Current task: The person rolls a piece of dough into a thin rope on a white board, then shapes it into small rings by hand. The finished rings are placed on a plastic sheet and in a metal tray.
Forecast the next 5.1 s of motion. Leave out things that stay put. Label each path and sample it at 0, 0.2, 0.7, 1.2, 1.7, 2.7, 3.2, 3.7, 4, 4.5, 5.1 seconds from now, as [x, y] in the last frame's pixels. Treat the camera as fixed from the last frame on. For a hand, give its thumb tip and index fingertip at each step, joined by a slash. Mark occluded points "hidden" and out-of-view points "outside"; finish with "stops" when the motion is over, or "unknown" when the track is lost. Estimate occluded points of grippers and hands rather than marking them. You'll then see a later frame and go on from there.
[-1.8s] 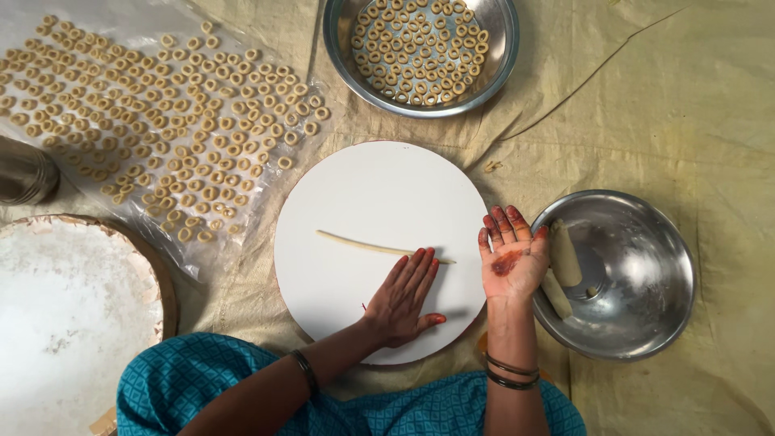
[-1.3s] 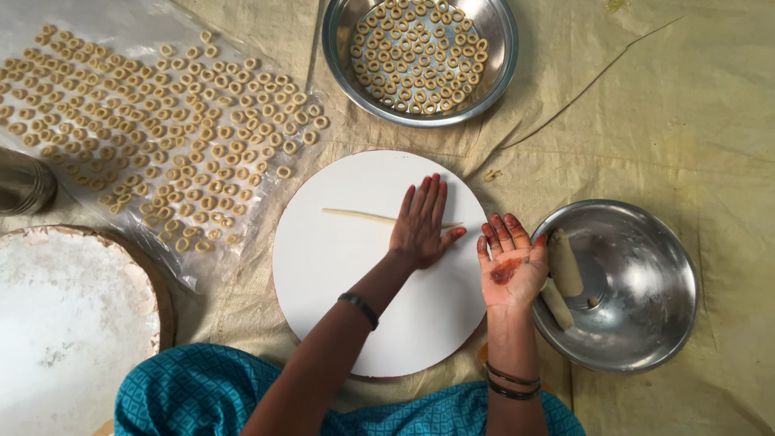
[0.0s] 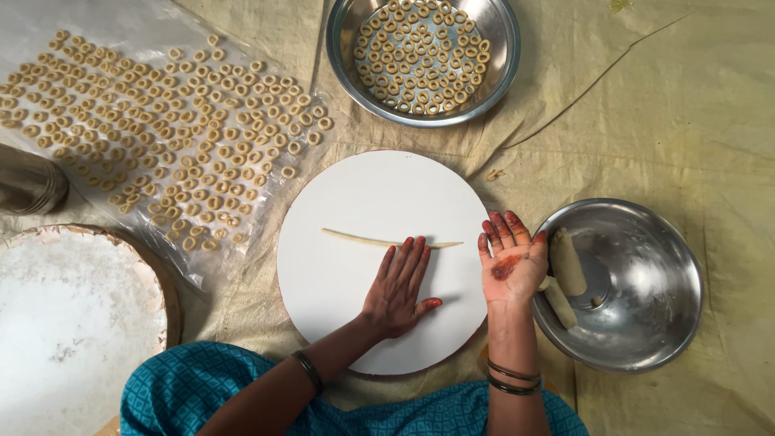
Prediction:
thin dough rope: [392, 243] [395, 229] [396, 226] [396, 211] [393, 239] [394, 229] [397, 213] [399, 216] [398, 207] [399, 217] [399, 228]
left hand: [441, 301]/[424, 247] [449, 261]/[426, 213] [430, 263]/[407, 214] [431, 230]/[410, 183] [408, 293]/[386, 241] [391, 267]/[369, 220] [380, 231]/[354, 186] [376, 234]/[355, 189] [385, 231]/[366, 182] [392, 245]/[369, 195] [405, 280]/[384, 230]

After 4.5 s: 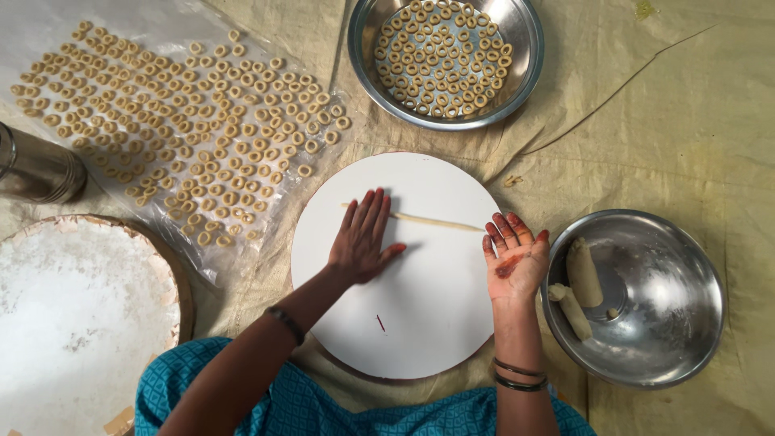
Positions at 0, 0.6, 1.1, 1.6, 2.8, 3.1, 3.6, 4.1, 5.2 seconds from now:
thin dough rope: [413, 218] [413, 229] [419, 199] [417, 222] [417, 200] [416, 227] [418, 204] [415, 231] [418, 211]
left hand: [405, 246]/[384, 196] [416, 282]/[397, 231] [444, 218]/[425, 171] [442, 271]/[421, 222] [477, 226]/[457, 182] [463, 285]/[446, 237] [489, 238]/[470, 190] [482, 282]/[467, 232] [474, 224]/[451, 179]
right hand: [548, 232]/[509, 217] [548, 230]/[510, 214] [550, 229]/[512, 216] [550, 229]/[512, 216] [557, 233]/[518, 217] [556, 232]/[518, 217] [569, 234]/[533, 217] stops

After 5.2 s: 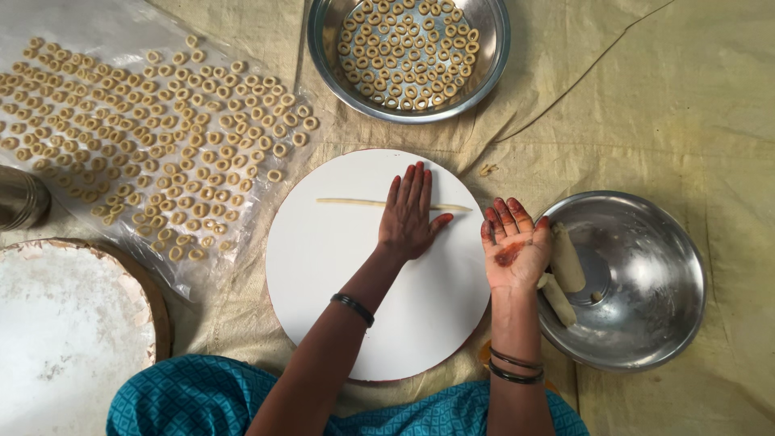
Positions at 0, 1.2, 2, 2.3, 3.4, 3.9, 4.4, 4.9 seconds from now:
thin dough rope: [394, 205] [395, 234] [398, 225] [394, 252] [397, 222] [396, 252] [396, 217] [391, 258]
left hand: [451, 215]/[425, 170] [436, 267]/[409, 219] [419, 234]/[393, 188] [412, 295]/[392, 243] [403, 230]/[374, 185] [373, 293]/[349, 241] [382, 215]/[349, 170] [355, 298]/[332, 246]

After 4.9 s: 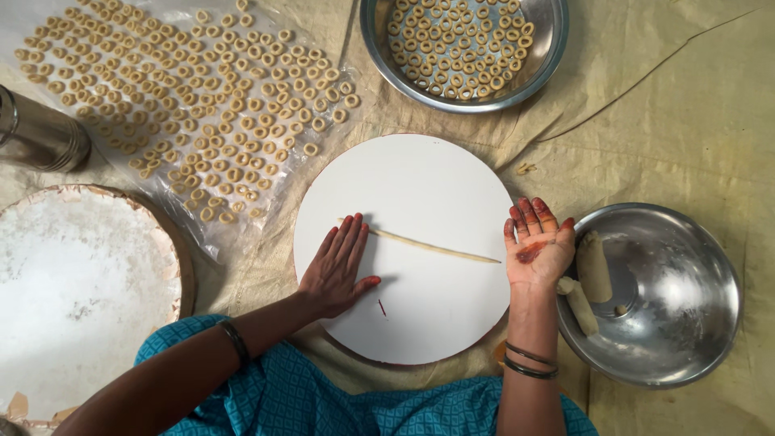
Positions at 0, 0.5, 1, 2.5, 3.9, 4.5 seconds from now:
thin dough rope: [419, 243] [427, 205] [419, 241] [422, 235] [425, 207] [419, 232]
left hand: [380, 278]/[362, 224] [398, 212]/[376, 159] [406, 263]/[391, 208] [424, 285]/[408, 229] [401, 205]/[384, 155] [342, 203]/[322, 172]

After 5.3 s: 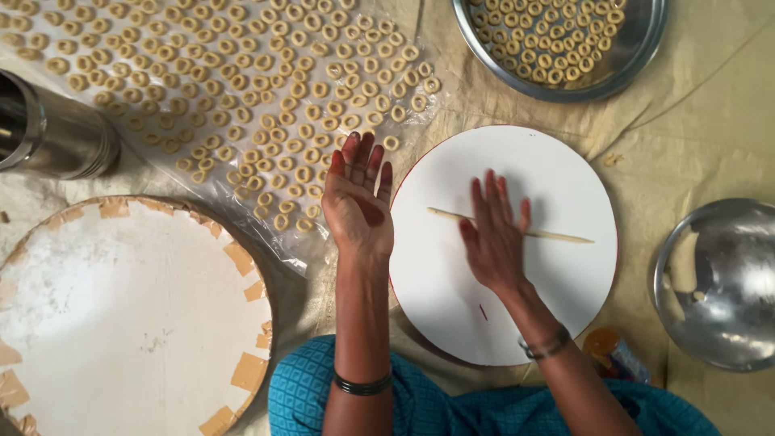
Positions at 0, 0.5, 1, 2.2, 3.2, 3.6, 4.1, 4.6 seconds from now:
thin dough rope: [510, 229] [500, 209] [497, 240] [505, 222] [506, 248] [510, 227] [507, 250] [515, 222]
left hand: [341, 165]/[356, 140] [325, 160]/[348, 141] [336, 165]/[359, 145] [339, 165]/[362, 148] [345, 164]/[369, 146] [349, 164]/[373, 147] stops
right hand: [464, 219]/[477, 180] [418, 152]/[430, 114] [403, 221]/[406, 186] [448, 174]/[454, 136] [443, 239]/[446, 200] [459, 185]/[466, 145] [487, 247]/[490, 205] [503, 179]/[512, 141]

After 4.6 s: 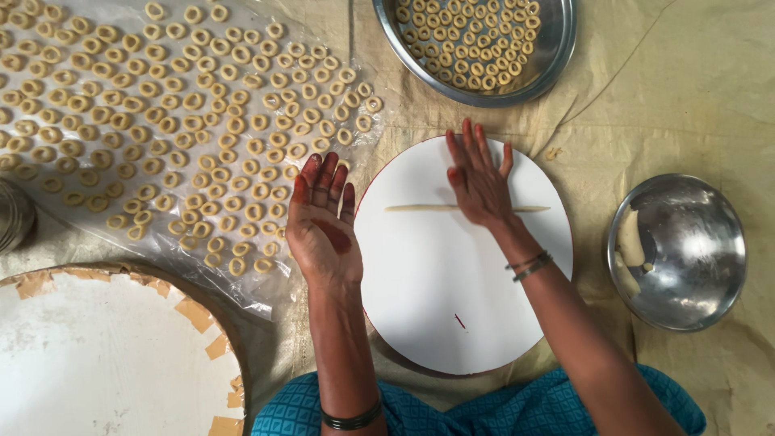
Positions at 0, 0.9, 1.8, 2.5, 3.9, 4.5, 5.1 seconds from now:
thin dough rope: [467, 208] [470, 216] [471, 223] [472, 207] [470, 233] [469, 206] [466, 208]
right hand: [450, 169]/[451, 129] [475, 185]/[474, 143] [489, 202]/[488, 163] [507, 158]/[512, 123] [467, 232]/[467, 193] [445, 164]/[449, 126] [441, 168]/[447, 128]

